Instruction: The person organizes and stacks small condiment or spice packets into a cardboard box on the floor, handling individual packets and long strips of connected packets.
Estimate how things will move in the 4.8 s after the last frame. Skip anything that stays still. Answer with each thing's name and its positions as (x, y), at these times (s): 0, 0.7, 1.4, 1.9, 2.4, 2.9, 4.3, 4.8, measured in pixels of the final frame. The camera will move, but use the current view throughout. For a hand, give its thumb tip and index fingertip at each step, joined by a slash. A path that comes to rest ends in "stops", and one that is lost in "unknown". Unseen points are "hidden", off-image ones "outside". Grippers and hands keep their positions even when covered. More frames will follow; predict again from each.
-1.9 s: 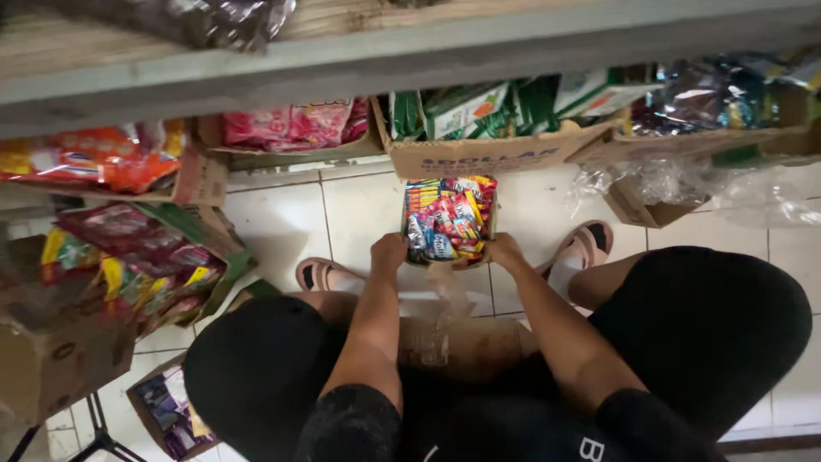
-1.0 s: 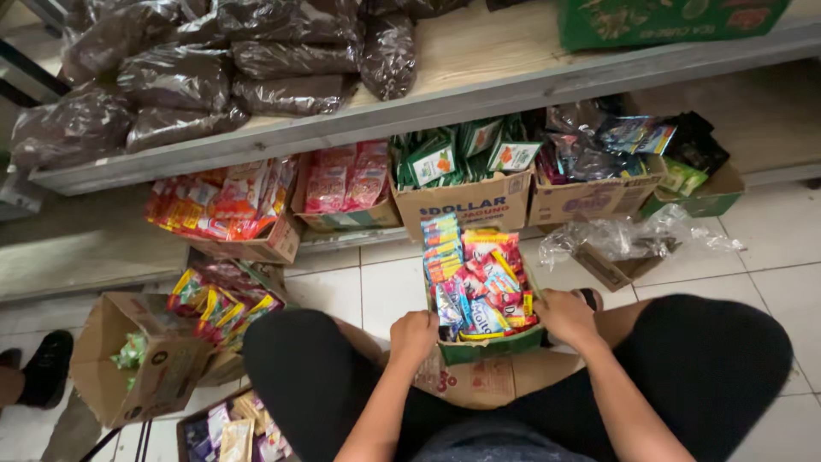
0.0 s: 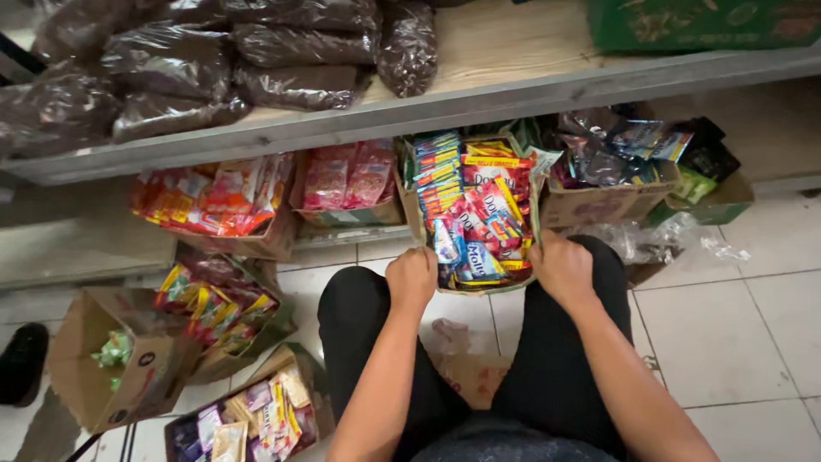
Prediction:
green cardboard box of sachets: (472, 213) (474, 204) (484, 202) stops
small red Downy sachet strip: (494, 210) (494, 210) (494, 210) (494, 210) (496, 199) (481, 209) (490, 221) (494, 231)
left hand: (430, 250)/(425, 263) (423, 235)/(418, 252) (436, 214)/(428, 200) (437, 217)/(437, 210) (438, 215)/(434, 210) (441, 213)/(431, 210) stops
right hand: (533, 246)/(545, 247) (532, 234)/(541, 236) (542, 226)/(548, 232) (536, 227)/(544, 206) (502, 231)/(504, 211) (495, 273)/(490, 260) (476, 227)/(481, 218) (502, 244)/(489, 235)

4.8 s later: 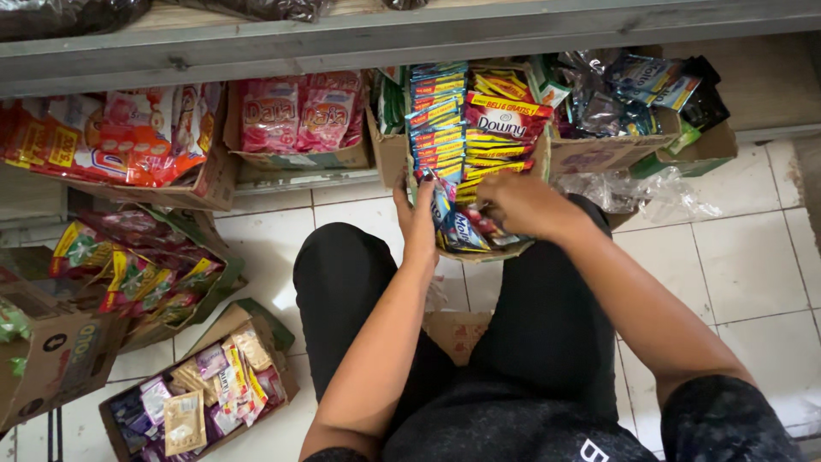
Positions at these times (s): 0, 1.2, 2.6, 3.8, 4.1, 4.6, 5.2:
blue Molto sachet strip: (457, 225) (457, 225) (457, 225) (453, 196) stops
right hand: (493, 218)/(479, 206) (480, 202)/(471, 191) (485, 216)/(488, 175) (463, 186)/(462, 153) (491, 232)/(491, 219) (496, 224)/(499, 219) (514, 221)/(514, 216)

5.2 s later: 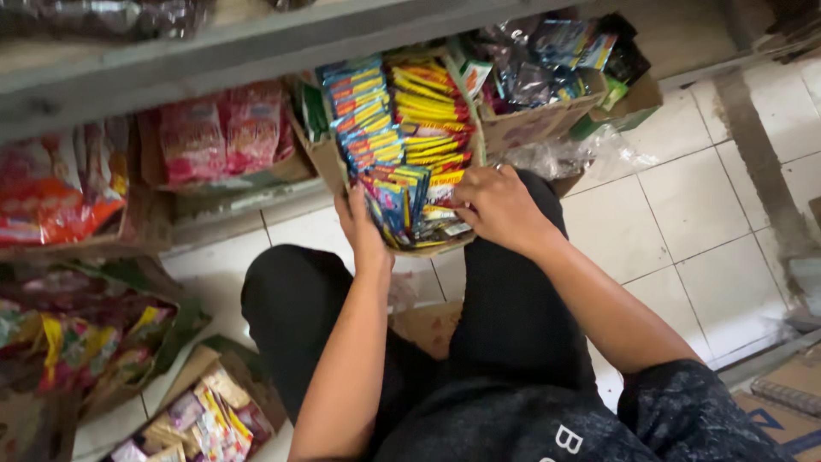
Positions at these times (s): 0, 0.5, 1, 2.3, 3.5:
green cardboard box of sachets: (403, 149) (411, 146) (422, 143) (469, 184) outside
left hand: (354, 186)/(349, 174) (353, 181)/(347, 173) (355, 187)/(353, 178) (421, 309)/(396, 240) (421, 249)/(396, 216)
right hand: (461, 206)/(461, 200) (464, 151)/(479, 144) (469, 160)/(483, 152) (542, 217)/(547, 222) (451, 267)/(445, 245)

